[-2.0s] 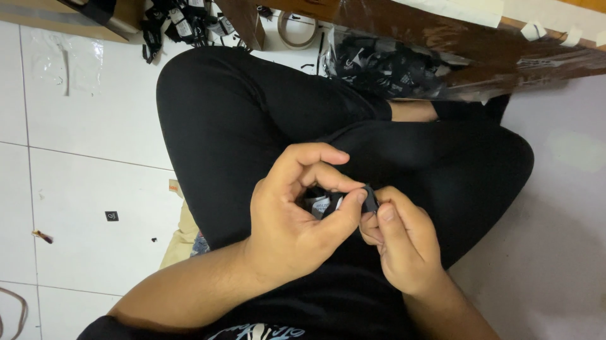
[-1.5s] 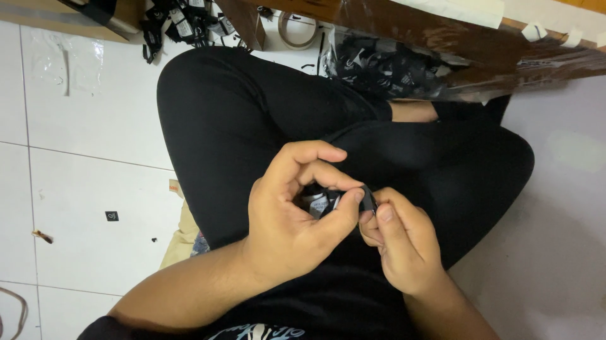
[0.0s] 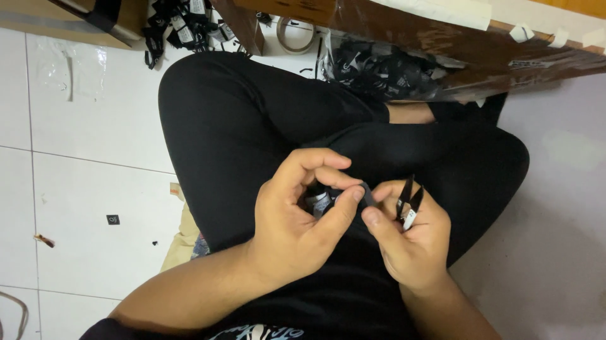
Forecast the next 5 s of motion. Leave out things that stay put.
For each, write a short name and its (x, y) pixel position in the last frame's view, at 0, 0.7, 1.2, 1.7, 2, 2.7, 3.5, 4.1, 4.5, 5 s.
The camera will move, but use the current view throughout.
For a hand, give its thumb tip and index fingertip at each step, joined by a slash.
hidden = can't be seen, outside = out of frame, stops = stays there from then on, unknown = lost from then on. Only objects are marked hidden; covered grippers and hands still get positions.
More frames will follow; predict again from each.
bunch of black and white fabric labels: (333, 199) (355, 192) (359, 190) (376, 185) (374, 196) (357, 204) (366, 194) (353, 215) (350, 207) (342, 194)
small black thread snips: (408, 207) (417, 201) (422, 198) (436, 185) (426, 195) (415, 199) (411, 184) (407, 187) (409, 204) (413, 201)
left hand: (357, 197)/(342, 162) (366, 207)/(371, 185) (362, 202)/(372, 192) (356, 224)/(385, 209) (372, 222)/(356, 226) (370, 213)/(363, 194) (362, 218)/(361, 212) (365, 214)/(361, 203) (364, 207)/(362, 196) (355, 202)/(358, 196)
right hand: (369, 214)/(374, 198) (377, 205)/(381, 196) (380, 194)/(385, 190) (406, 193)/(407, 170) (386, 199)/(391, 188) (377, 207)/(382, 196) (387, 198)/(387, 198) (376, 193)/(375, 168) (369, 207)/(373, 198) (374, 199)/(376, 194)

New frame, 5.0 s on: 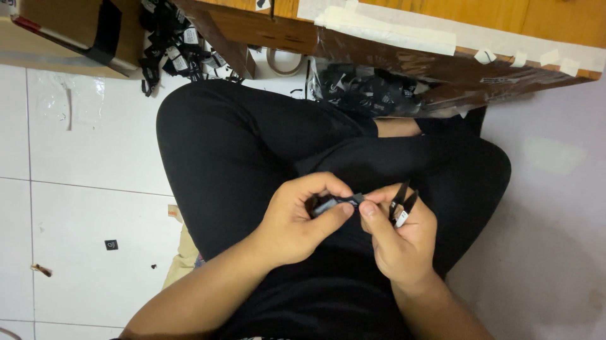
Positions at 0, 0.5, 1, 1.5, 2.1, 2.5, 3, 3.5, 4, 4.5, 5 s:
bunch of black and white fabric labels: (335, 204) (329, 189) (327, 192) (325, 190) (326, 181) (327, 182) (326, 182) (327, 182) (336, 194) (328, 197) (339, 184)
small black thread snips: (401, 209) (381, 205) (374, 206) (369, 200) (368, 203) (366, 199) (364, 195) (366, 194) (399, 199) (405, 191) (378, 205)
left hand: (347, 211)/(350, 206) (347, 198)/(351, 190) (349, 197)/(348, 179) (345, 198)/(345, 180) (351, 190)/(341, 151) (353, 188)/(338, 149) (353, 185)/(339, 147) (355, 186)/(343, 149) (358, 194)/(356, 151) (359, 193)/(360, 180) (364, 182)/(375, 176)
right hand: (365, 208)/(367, 203) (387, 198)/(358, 186) (380, 202)/(348, 197) (367, 210)/(350, 197) (371, 205)/(348, 213) (368, 203)/(347, 210) (367, 201)/(349, 211) (370, 199)/(351, 213) (365, 205)/(365, 177) (373, 196)/(368, 171) (384, 193)/(348, 196)

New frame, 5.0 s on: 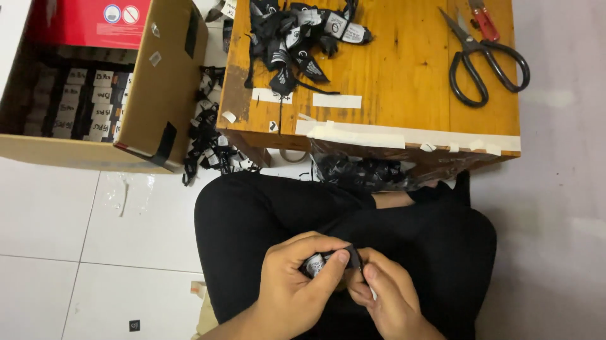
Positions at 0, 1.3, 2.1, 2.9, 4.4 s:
small black thread snips: (365, 276) (358, 271) (360, 267) (358, 263) (356, 271)
right hand: (368, 266)/(343, 269) (357, 276)/(340, 278) (357, 274)/(342, 277) (361, 268)/(344, 278) (359, 265)/(343, 280)

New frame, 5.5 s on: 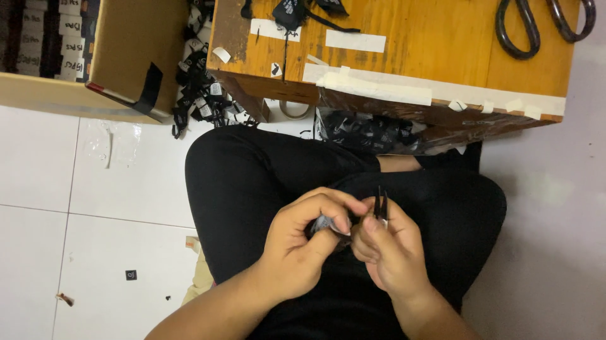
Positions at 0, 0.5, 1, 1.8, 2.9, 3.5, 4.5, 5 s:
bunch of black and white fabric labels: (329, 227) (355, 220) (363, 219) (358, 227) (339, 223) (329, 217) stops
small black thread snips: (381, 212) (394, 218) (406, 226) (406, 228) (411, 223) (406, 226) (363, 232) (363, 232)
left hand: (336, 235)/(347, 232) (342, 257)/(363, 264) (343, 247)/(359, 255) (367, 234)/(368, 223) (353, 228)/(355, 227) (347, 222)/(349, 222) (347, 228)/(349, 230) (349, 228)/(352, 231)
right hand: (370, 219)/(357, 207) (371, 227)/(367, 207) (369, 235)/(380, 214) (371, 229)/(372, 219) (380, 224)/(376, 213) (385, 228)/(375, 225) (359, 239)/(348, 228) (359, 241)/(348, 228)

